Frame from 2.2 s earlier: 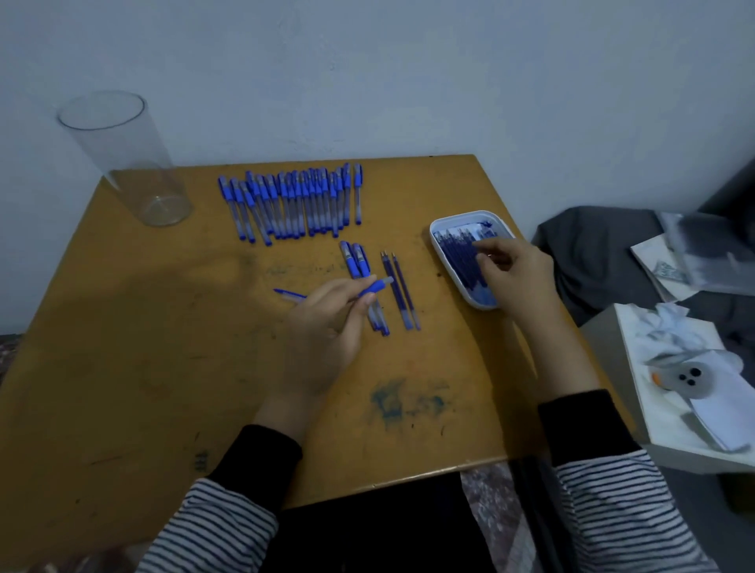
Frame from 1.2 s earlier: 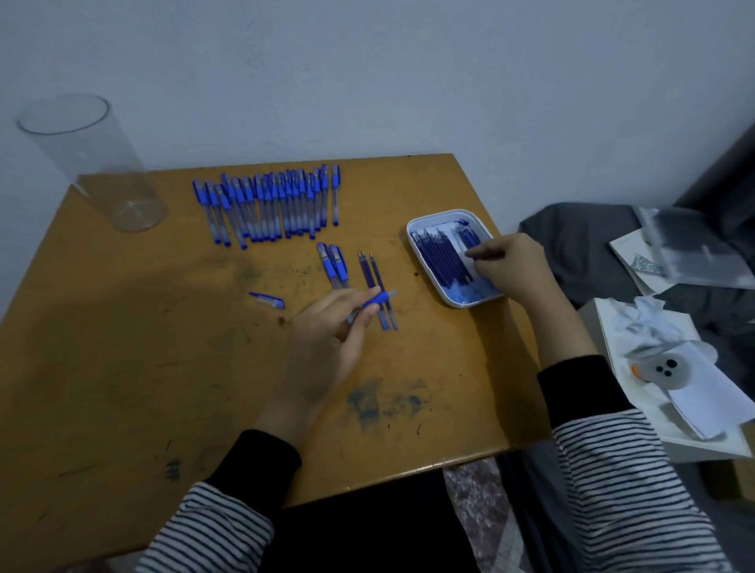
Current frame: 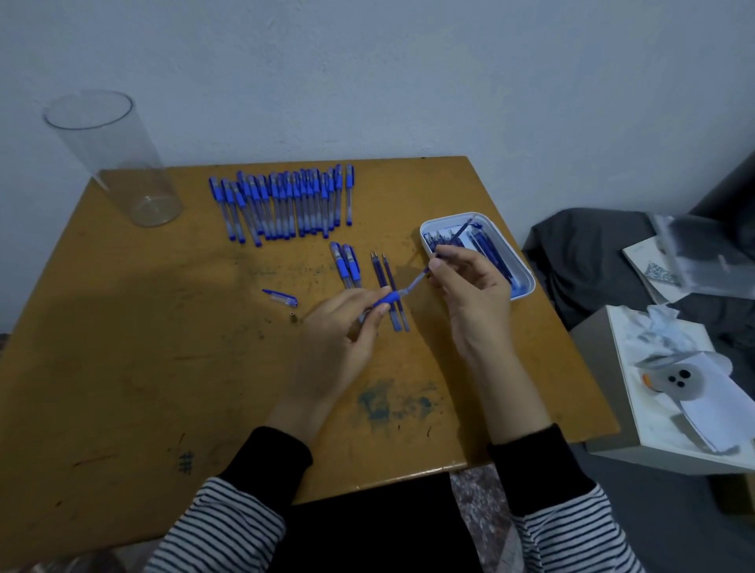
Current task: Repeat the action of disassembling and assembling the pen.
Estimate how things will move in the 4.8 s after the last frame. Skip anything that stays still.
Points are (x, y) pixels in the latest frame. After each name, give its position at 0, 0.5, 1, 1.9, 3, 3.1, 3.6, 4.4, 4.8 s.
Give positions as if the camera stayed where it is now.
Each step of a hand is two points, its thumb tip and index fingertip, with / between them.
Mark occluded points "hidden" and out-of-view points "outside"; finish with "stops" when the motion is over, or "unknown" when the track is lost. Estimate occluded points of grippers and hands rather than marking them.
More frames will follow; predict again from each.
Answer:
blue pen with clear barrel: (375, 306) (371, 300) (318, 317) (256, 331) (248, 327) (248, 327) (252, 332) stops
small metal pen tip: (294, 319) hidden hidden hidden (298, 296) (294, 297) (281, 317) stops
blue ink refill: (439, 255) (402, 277) (348, 298) (278, 319) (272, 312) (273, 312) hidden hidden hidden
left hand: (381, 305)/(381, 287) (371, 301)/(367, 279) (320, 322)/(315, 302) (252, 336)/(250, 315) (242, 332)/(241, 313) (242, 333)/(241, 313) (246, 335)/(245, 318) (249, 338)/(250, 324) (249, 340)/(250, 322)
right hand: (432, 266)/(434, 249) (415, 278)/(413, 259) (368, 291)/(370, 274) (304, 320)/(290, 303) (304, 300)/(299, 287) (302, 304)/(294, 292) (281, 322)/(276, 315) (273, 326)/(272, 318) (272, 324)/(275, 309)

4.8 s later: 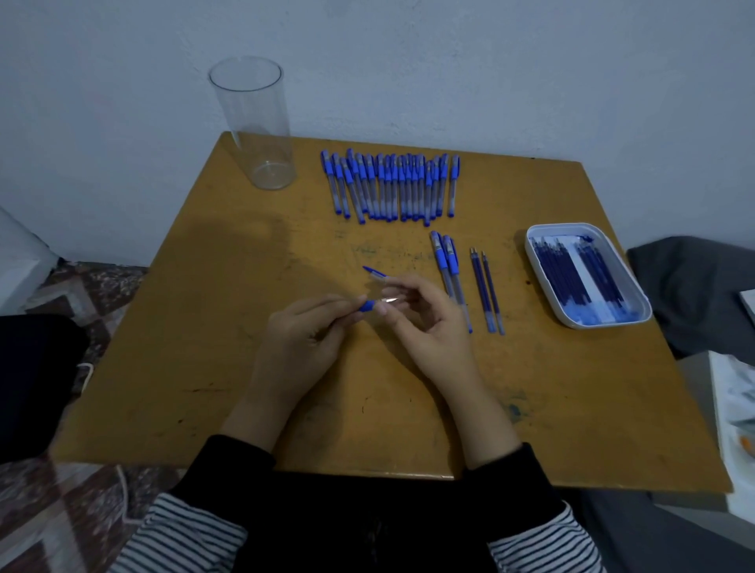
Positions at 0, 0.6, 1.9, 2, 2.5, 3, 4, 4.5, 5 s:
blue pen with clear barrel: (359, 308) (364, 311) (328, 286) (327, 287) (333, 290) (345, 292) (349, 287) (398, 259) (435, 240)
blue pen cap: (376, 273) (376, 273) (380, 276) (380, 279) (381, 276) (371, 283) (367, 277) (421, 237) (434, 222)
small metal pen tip: (388, 300) (385, 306) (358, 276) (357, 276) (360, 279) (371, 284) hidden hidden hidden
left hand: (353, 312)/(357, 296) (354, 314)/(358, 298) (327, 294)/(331, 279) (327, 295)/(332, 279) (328, 298)/(333, 281) (336, 300)/(342, 287) (333, 297)/(338, 283) (350, 269)/(355, 255) (389, 260)/(386, 228)
right hand: (380, 302)/(382, 287) (384, 303)/(381, 299) (391, 285)/(390, 270) (392, 285)/(388, 274) (401, 282)/(396, 270) (393, 282)/(386, 268) (377, 284)/(382, 273) (432, 237)/(429, 226) (439, 217)/(431, 208)

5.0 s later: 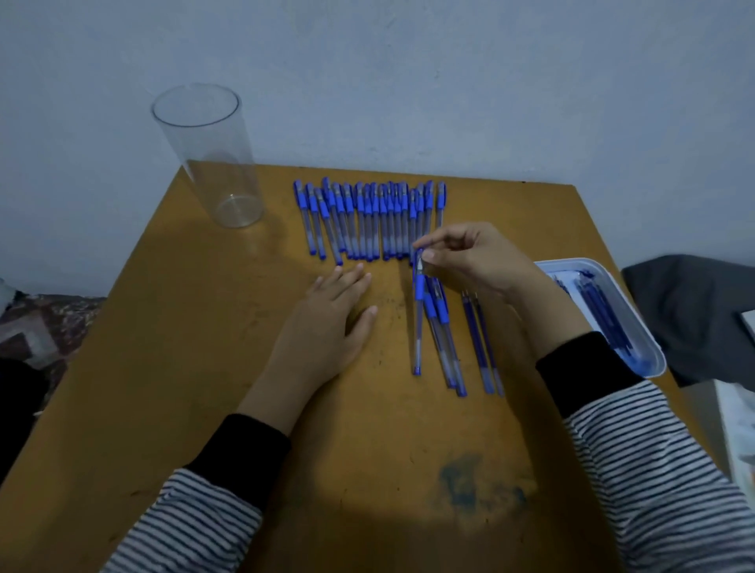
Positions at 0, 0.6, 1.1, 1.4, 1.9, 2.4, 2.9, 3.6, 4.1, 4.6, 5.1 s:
blue pen with clear barrel: (419, 312) (418, 327) stops
blue pen cap: (419, 265) (410, 284) stops
blue pen with clear barrel: (440, 209) (440, 209) (440, 209) (440, 209) (441, 217) (451, 227) (400, 255) (348, 368) (360, 381) stops
blue pen cap: (441, 191) (441, 191) (441, 191) (441, 191) (442, 190) (449, 200) (393, 204) (372, 309) (385, 356) (388, 364) (385, 365)
left hand: (371, 308)/(366, 269) (373, 305)/(367, 266) (373, 304)/(368, 268) (373, 267)/(370, 236) (374, 251)/(363, 213) (376, 251)/(368, 221) (373, 244)/(373, 209) (355, 345)/(359, 313) (362, 389)/(364, 362) (363, 391)/(368, 356) (363, 388)/(373, 354)
right hand: (425, 258)/(416, 248) (413, 272)/(405, 269) (416, 264)/(407, 259) (445, 221)/(443, 210) (432, 222)/(436, 210) (451, 231)/(452, 219) (408, 288)/(410, 260) (394, 346)/(400, 310) (386, 364)/(393, 344) (395, 364)/(408, 370) (397, 363)/(406, 363)

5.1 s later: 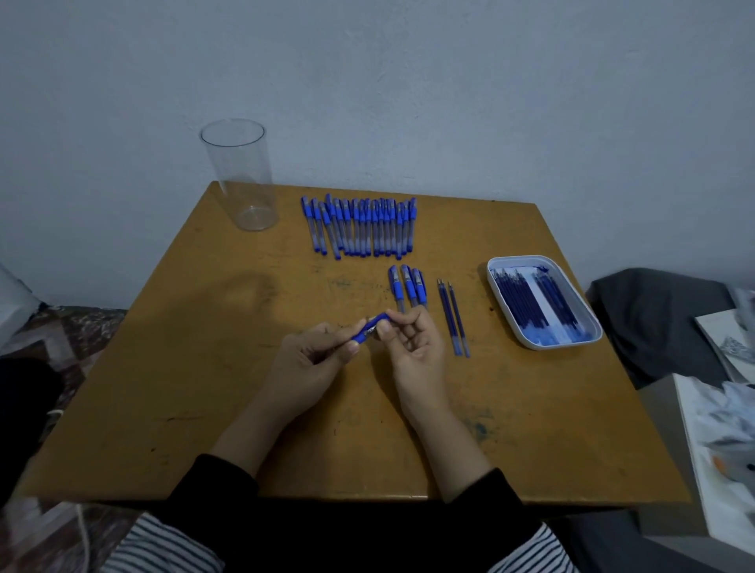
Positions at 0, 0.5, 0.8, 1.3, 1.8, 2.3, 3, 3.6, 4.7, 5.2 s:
blue pen with clear barrel: (352, 341) (350, 340) (321, 320) (301, 317) (314, 329) (328, 339) (324, 341) (325, 345) stops
blue pen cap: (373, 325) (374, 317) (379, 312) (365, 324) (358, 328) (346, 326) stops
small metal pen tip: hidden hidden (334, 291) (327, 300) (344, 315) (355, 329) (353, 329) (359, 331) (362, 331) (365, 334)
left hand: (355, 344)/(364, 314) (353, 346)/(356, 318) (323, 322)/(323, 302) (307, 320)/(305, 300) (318, 332)/(321, 313) (333, 340)/(337, 325) (330, 342)/(333, 326) (332, 345)/(334, 327) stops
right hand: (382, 323)/(389, 320) (386, 316)/(391, 310) (387, 318)/(392, 310) (363, 332)/(363, 322) (362, 336)/(366, 324) (367, 320)/(360, 311) (360, 327)/(357, 320) (359, 331)/(355, 328) (354, 331)/(358, 331) (358, 337)/(357, 332)

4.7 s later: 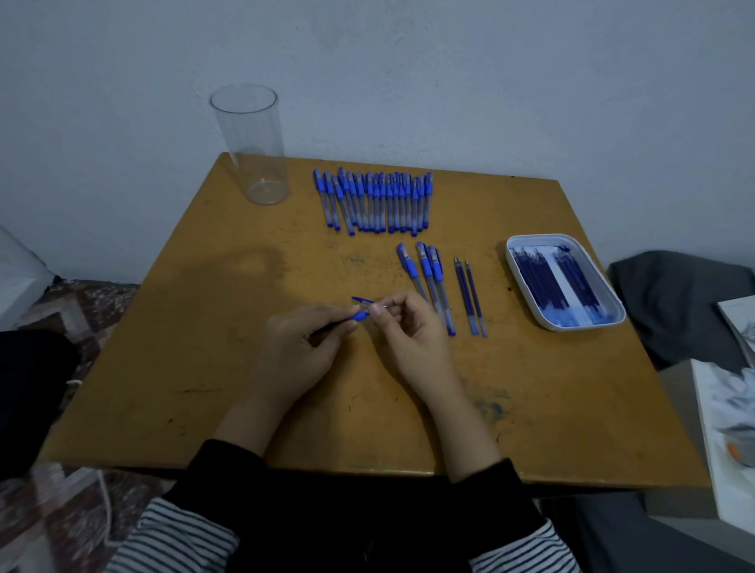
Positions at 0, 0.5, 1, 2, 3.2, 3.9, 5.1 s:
blue pen with clear barrel: (342, 321) (343, 323) (341, 318) (328, 311) (343, 318) (352, 312) (425, 301)
small metal pen tip: (377, 308) (380, 311) (386, 305) (369, 322) stops
blue ink refill: hidden hidden (372, 306) (357, 296) (393, 297) (443, 288) (481, 295)
left hand: (351, 323)/(356, 306) (349, 324)/(353, 306) (343, 319)/(349, 306) (331, 313)/(335, 298) (345, 319)/(349, 306) (360, 313)/(364, 298) (434, 300)/(434, 283)
right hand: (370, 308)/(373, 308) (373, 315)/(372, 309) (388, 309)/(386, 299) (370, 328)/(365, 307) (405, 300)/(426, 275) (466, 283)/(477, 261) (476, 279)/(474, 272)

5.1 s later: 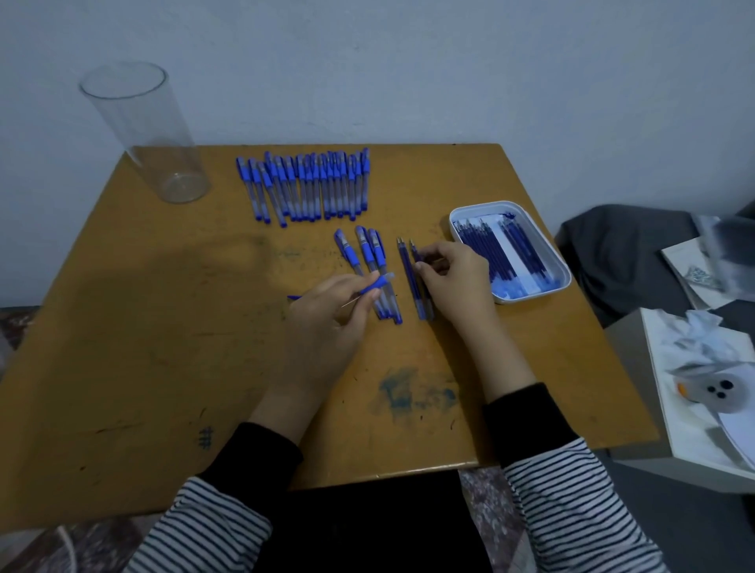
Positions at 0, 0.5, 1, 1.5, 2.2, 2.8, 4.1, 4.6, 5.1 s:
blue pen with clear barrel: (363, 292) (362, 294) (392, 295) (426, 299) (425, 302) (422, 300) (409, 291) (392, 295) (346, 297)
blue ink refill: hidden hidden hidden (501, 249) (507, 256) (510, 250) (482, 235) (449, 254) (382, 267)
left hand: (372, 290)/(371, 271) (372, 292)/(372, 271) (399, 298)/(399, 277) (440, 299)/(440, 277) (437, 301)/(438, 279) (434, 302)/(434, 278) (421, 288)/(415, 267) (399, 296)/(396, 273) (353, 295)/(345, 274)
right hand: (420, 259)/(418, 252) (422, 258)/(422, 250) (486, 244)/(480, 228) (510, 262)/(507, 252) (520, 262)/(509, 253) (523, 260)/(510, 249) (468, 251)/(471, 236) (439, 267)/(444, 241) (395, 269)/(393, 250)

